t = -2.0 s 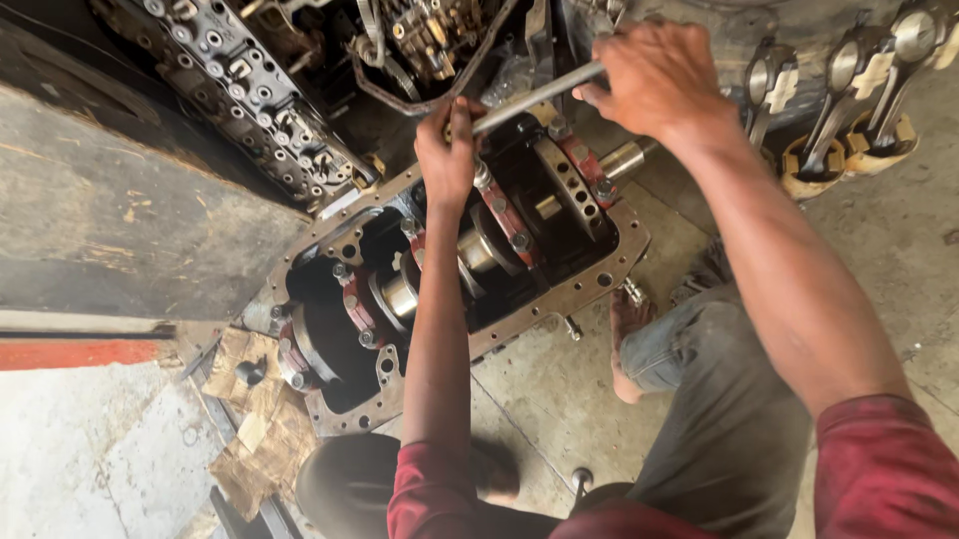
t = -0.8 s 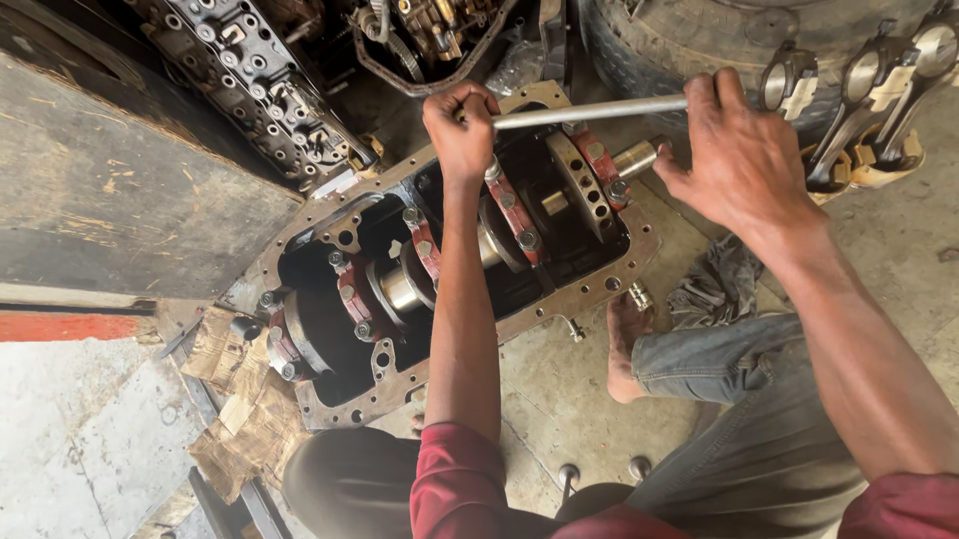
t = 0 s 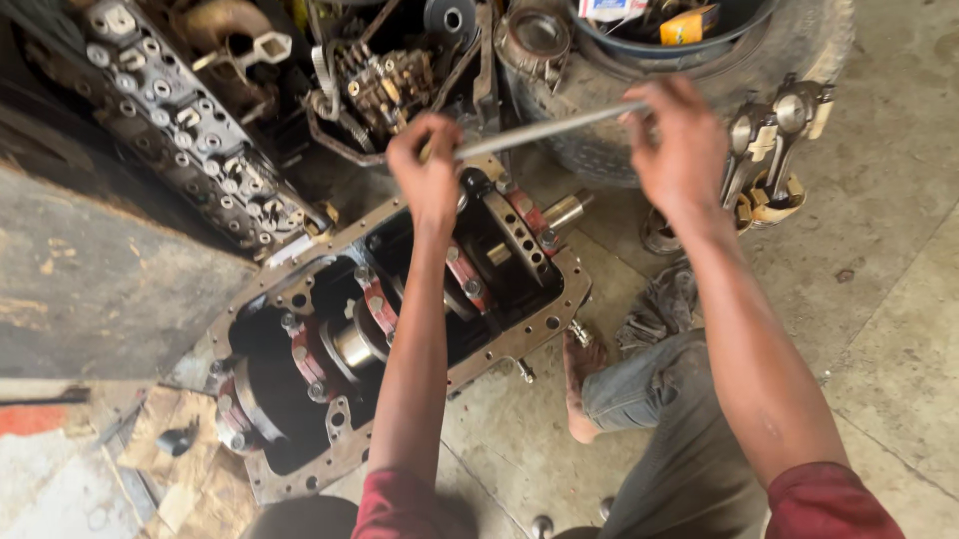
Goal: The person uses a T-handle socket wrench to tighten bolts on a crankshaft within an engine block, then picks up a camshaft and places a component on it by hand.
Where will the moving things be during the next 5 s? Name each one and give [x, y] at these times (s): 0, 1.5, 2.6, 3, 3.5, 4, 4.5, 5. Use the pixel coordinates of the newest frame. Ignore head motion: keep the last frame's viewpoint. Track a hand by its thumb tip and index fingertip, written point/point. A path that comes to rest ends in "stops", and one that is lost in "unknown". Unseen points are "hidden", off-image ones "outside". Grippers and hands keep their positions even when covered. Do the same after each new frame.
steel T-handle socket wrench: [532, 132] [571, 165] [475, 215] [481, 185] [492, 176] [509, 153] [502, 157] [521, 144]
left hand: [445, 136]/[458, 145] [500, 104]/[520, 117] [476, 142]/[515, 158] [483, 142]/[521, 160] [496, 144]/[531, 157] [506, 147]/[539, 148] [531, 163]/[530, 150] [549, 151]/[527, 130]
right hand: [630, 118]/[629, 105] [649, 217]/[649, 205] [441, 384]/[443, 374] [438, 305]/[429, 308] [428, 294]/[424, 305] [424, 245]/[407, 252] [476, 178]/[469, 131] [564, 163]/[596, 136]

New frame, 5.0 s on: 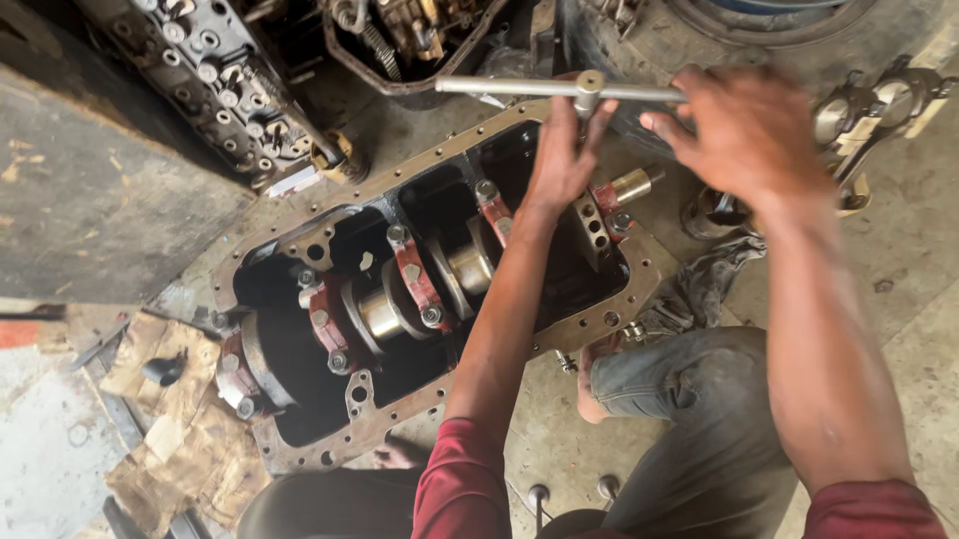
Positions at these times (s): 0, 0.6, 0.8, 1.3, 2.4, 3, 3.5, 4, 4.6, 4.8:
steel T-handle socket wrench: [584, 90] [580, 95] [564, 109] [556, 90] [628, 36] [679, 63] [689, 106] [732, 85] [689, 105] [678, 124]
left hand: [613, 104]/[591, 74] [518, 30]/[473, 42] [581, 12]/[536, 1] [575, 79]/[555, 57] [602, 52]/[621, 42] [585, 63]/[609, 78] [578, 61]/[591, 85] [626, 76]/[634, 73] [646, 153]/[659, 136] [650, 147]/[658, 132]
right hand: [639, 124]/[680, 96] [635, 147]/[683, 144] [570, 199]/[608, 210] [591, 133]/[603, 136] [709, 19]/outside [767, 60]/[803, 31] [774, 160]/[840, 114] [857, 92]/[862, 67] [715, 58]/[729, 4] [698, 85]/[713, 63]

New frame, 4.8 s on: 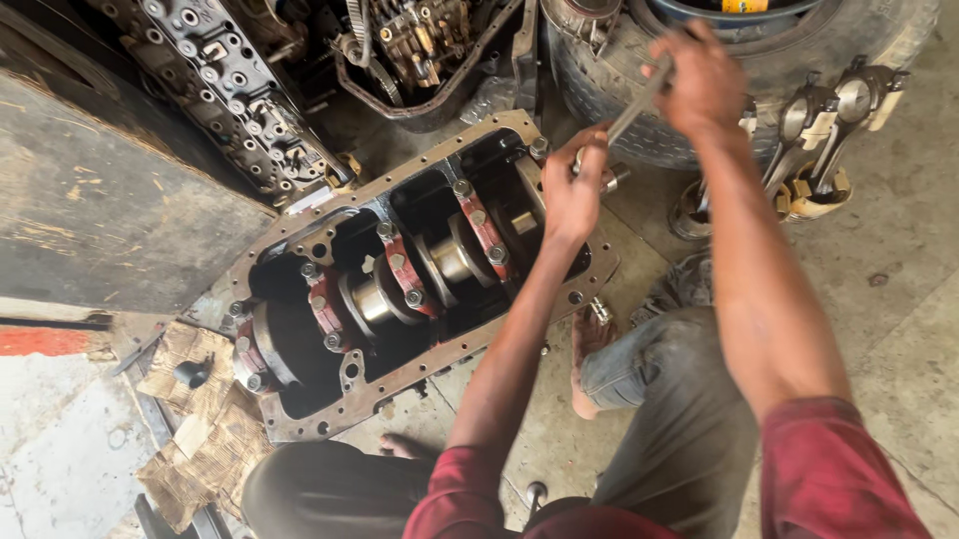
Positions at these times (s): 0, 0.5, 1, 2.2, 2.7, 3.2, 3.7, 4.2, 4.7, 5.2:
steel T-handle socket wrench: [629, 114] [535, 261] [560, 254] [601, 110] [723, 183] [675, 278] [670, 276] [664, 274] [698, 258] [504, 318]
left hand: [597, 136]/[608, 122] [579, 126]/[606, 163] [582, 128]/[615, 164] [657, 153]/[587, 126] [677, 175]/[674, 165] [651, 164]/[651, 161] [650, 165]/[657, 167] [656, 158]/[665, 165] [643, 157]/[661, 168] [548, 376]/[514, 322]
right hand: [650, 78]/[661, 56] [537, 480]/[491, 406] [515, 390]/[475, 382] [593, 81]/[574, 64] [768, 199]/[812, 211] [681, 372]/[748, 333] [686, 365]/[705, 383] [688, 345]/[682, 375] [742, 353]/[732, 361] [585, 389]/[565, 375]

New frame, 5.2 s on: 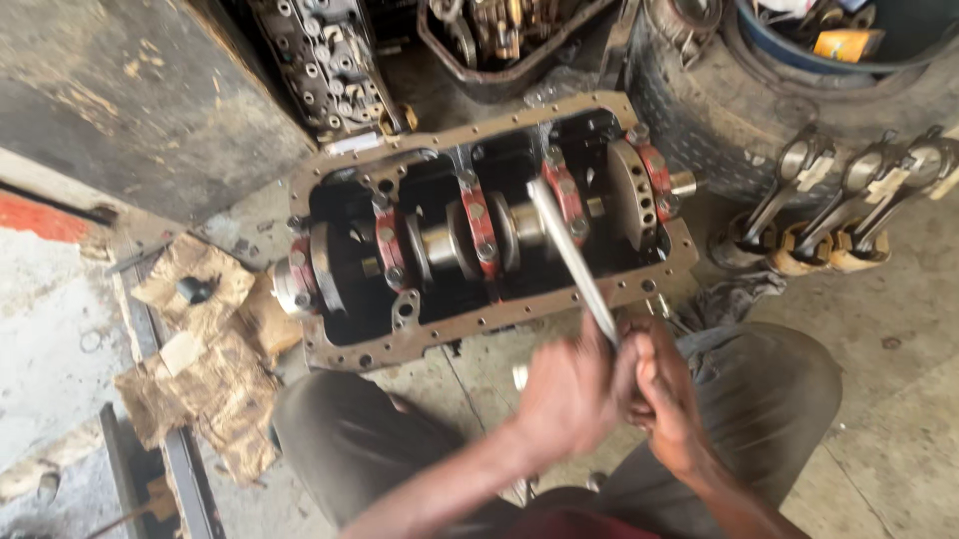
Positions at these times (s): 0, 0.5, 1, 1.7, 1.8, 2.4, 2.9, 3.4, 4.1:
steel T-handle socket wrench: [581, 277] [754, 345] hidden hidden hidden hidden hidden hidden hidden
left hand: [622, 335]/[594, 281] [599, 370]/[595, 317] [543, 467]/[542, 443] outside outside outside outside outside outside
right hand: [649, 357]/[620, 346] [752, 357]/[742, 342] [739, 292]/[749, 281] [559, 348]/[567, 329] [539, 350]/[546, 330] [465, 370]/[470, 348] [392, 380]/[396, 360] [319, 412]/[328, 392] [175, 536]/[176, 527]

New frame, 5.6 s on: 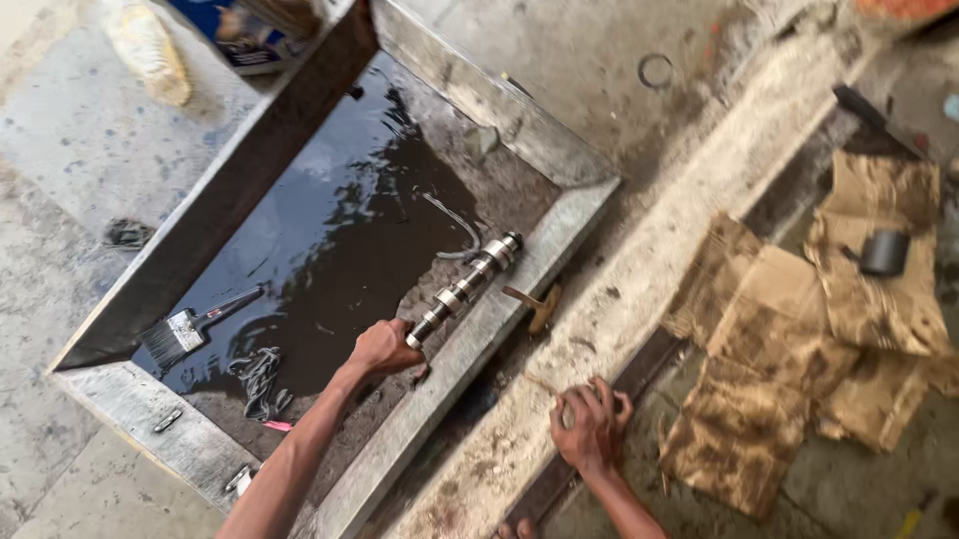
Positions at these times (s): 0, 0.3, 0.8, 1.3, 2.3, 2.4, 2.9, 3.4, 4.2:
steel camshaft: [437, 314] [463, 318] [467, 298] outside outside outside outside outside outside
left hand: [416, 357]/[409, 340] [432, 380]/[433, 346] [536, 378]/[514, 343] outside [914, 499]/[882, 428] outside unknown
right hand: [561, 403]/[566, 400] [560, 404]/[564, 399] [611, 415]/[617, 390] outside outside outside outside outside outside

